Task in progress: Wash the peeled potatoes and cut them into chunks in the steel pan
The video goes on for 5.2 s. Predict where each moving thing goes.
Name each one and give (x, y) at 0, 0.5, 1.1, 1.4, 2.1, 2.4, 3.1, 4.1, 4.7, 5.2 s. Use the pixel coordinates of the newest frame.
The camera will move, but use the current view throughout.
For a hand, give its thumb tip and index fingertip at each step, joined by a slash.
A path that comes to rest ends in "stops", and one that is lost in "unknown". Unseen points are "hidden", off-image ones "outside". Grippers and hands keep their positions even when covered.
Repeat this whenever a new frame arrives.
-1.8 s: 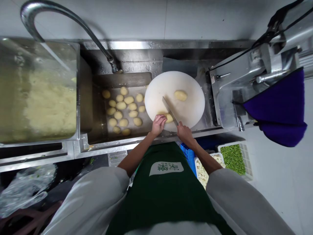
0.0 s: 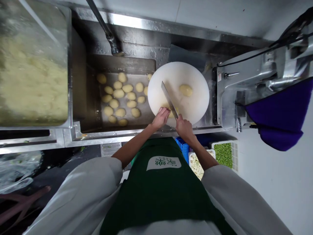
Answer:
steel cleaver with black handle: (170, 101) (168, 100) (168, 101) (168, 103) (167, 102) (169, 101) (165, 101) (165, 99) (170, 86) (190, 87)
left hand: (169, 114)/(171, 115) (169, 114)/(172, 115) (168, 115)/(171, 114) (168, 115)/(171, 114) (166, 116)/(169, 115) (163, 116)/(165, 115) (165, 117)/(166, 117) (165, 117)/(166, 117) (157, 111)/(159, 109) (154, 105)/(159, 93)
right hand: (177, 120)/(178, 118) (176, 119)/(177, 118) (175, 121)/(177, 119) (175, 121)/(177, 120) (173, 121)/(174, 120) (175, 121)/(176, 120) (172, 119)/(173, 118) (172, 117)/(174, 116) (175, 109)/(177, 107) (186, 100)/(191, 106)

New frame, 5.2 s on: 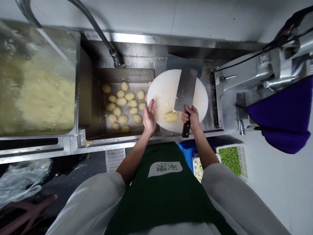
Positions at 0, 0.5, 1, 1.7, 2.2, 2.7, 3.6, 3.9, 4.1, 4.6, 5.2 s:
steel cleaver with black handle: (186, 91) (197, 103) (178, 125) (176, 123) (137, 124) (152, 104) (195, 116) (187, 114) (185, 112) (183, 120) (190, 115)
peeled yellow potato: (171, 117) (171, 117) (174, 117) (172, 115) (138, 108) (48, 107) hidden hidden hidden hidden hidden
peeled yellow potato: (184, 95) (184, 95) (184, 95) (184, 95) (184, 95) (184, 95) (180, 110) (179, 110) (178, 111) (181, 118) (181, 118)
left hand: (152, 110)/(157, 99) (157, 99)/(167, 97) (181, 121)/(179, 112) (176, 116)/(176, 111) (140, 109)/(141, 104) (40, 96)/(47, 99) (179, 110)/(178, 107) (179, 109)/(179, 111) (179, 109)/(179, 110) (165, 105)/(163, 104) (171, 95)/(171, 92)
right hand: (183, 104)/(188, 110) (193, 116)/(197, 119) (176, 135)/(179, 138) (172, 133)/(177, 135) (137, 134)/(142, 134) (156, 121)/(158, 120) (203, 131)/(203, 131) (196, 129)/(195, 129) (193, 125)/(192, 126) (194, 135)/(193, 134) (199, 132)/(198, 132)

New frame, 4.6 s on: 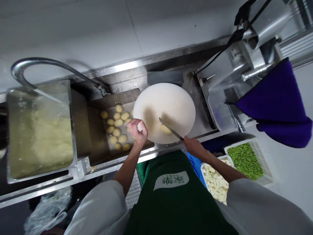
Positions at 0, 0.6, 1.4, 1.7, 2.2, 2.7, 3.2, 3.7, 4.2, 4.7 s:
steel cleaver with black handle: (172, 129) (176, 124) (167, 116) (164, 114) (161, 113) (161, 114) (157, 115) stops
left hand: (144, 122)/(143, 121) (144, 113)/(146, 109) (161, 131)/(160, 130) (161, 131)/(161, 130) (164, 128)/(166, 128) (165, 128)/(169, 127) (164, 128)/(168, 127) (163, 129)/(167, 127) stops
right hand: (185, 143)/(185, 141) (188, 140)/(188, 139) (177, 132)/(178, 131) (175, 130)/(176, 129) (172, 129)/(174, 128) (170, 129)/(173, 128) (169, 130)/(172, 129) (168, 131)/(171, 130) (166, 130)/(169, 129) (166, 131)/(168, 130)

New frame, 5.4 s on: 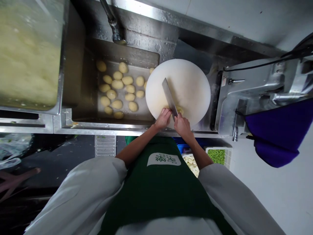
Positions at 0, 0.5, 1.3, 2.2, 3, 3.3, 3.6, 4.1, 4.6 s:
steel cleaver with black handle: (170, 97) (168, 97) (174, 92) (177, 121) (128, 76) (188, 98) (191, 107) (187, 102) (180, 109)
peeled yellow potato: (174, 112) (174, 112) (176, 112) (181, 112) hidden hidden hidden hidden hidden
peeled yellow potato: hidden hidden hidden hidden hidden hidden (121, 83) (124, 86) (169, 107)
left hand: (170, 115)/(173, 115) (170, 116)/(172, 115) (139, 104)/(140, 105) (185, 114)/(184, 107) outside (124, 94)/(128, 91) (127, 87)/(123, 82) (127, 83)/(127, 84) (171, 111)/(171, 106)
right hand: (176, 118)/(176, 117) (175, 117)/(175, 117) (184, 115)/(185, 117) (176, 129)/(178, 133) (134, 100)/(139, 103) (185, 114)/(187, 116) (186, 120)/(189, 121) (184, 117)/(184, 119) (185, 125)/(185, 125)

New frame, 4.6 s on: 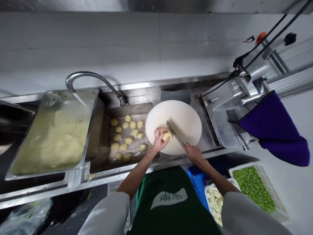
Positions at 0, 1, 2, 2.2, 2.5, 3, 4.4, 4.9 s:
steel cleaver with black handle: (177, 134) (163, 128) (177, 126) (180, 125) (175, 125) (174, 124) (180, 146) (186, 142)
peeled potato half: hidden hidden (182, 127) (184, 126) (180, 126) (180, 127) (167, 116) (167, 116)
left hand: (169, 138)/(168, 134) (167, 139)/(167, 137) (166, 140)/(171, 139) (89, 140)/(92, 139) (99, 128)/(99, 124) (183, 132)/(184, 128) (170, 137)/(172, 136) (166, 142)/(171, 135)
right hand: (185, 147)/(187, 148) (174, 140)/(174, 140) (189, 140)/(188, 138) (188, 139)/(188, 136) (184, 141)/(184, 137) (182, 142)/(181, 138) (191, 162)/(190, 165) (194, 160)/(194, 163)

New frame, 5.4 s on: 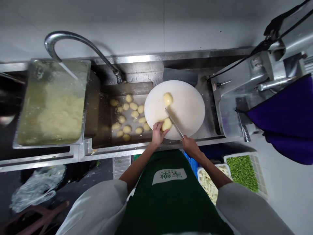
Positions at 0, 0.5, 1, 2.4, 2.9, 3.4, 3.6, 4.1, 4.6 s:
steel cleaver with black handle: (174, 123) (172, 122) (170, 119) (164, 119) (166, 119) (161, 119) (161, 120) stops
left hand: (168, 128)/(165, 123) (169, 123)/(171, 124) (168, 124)/(170, 124) (166, 127)/(169, 125) (166, 128)/(169, 125) (164, 129)/(167, 127) (164, 130)/(167, 127) stops
right hand: (183, 139)/(183, 141) (181, 138)/(182, 140) (180, 136)/(182, 137) (176, 135)/(178, 136) (175, 135)/(177, 135) (173, 135)/(175, 136) (173, 135)/(174, 137) stops

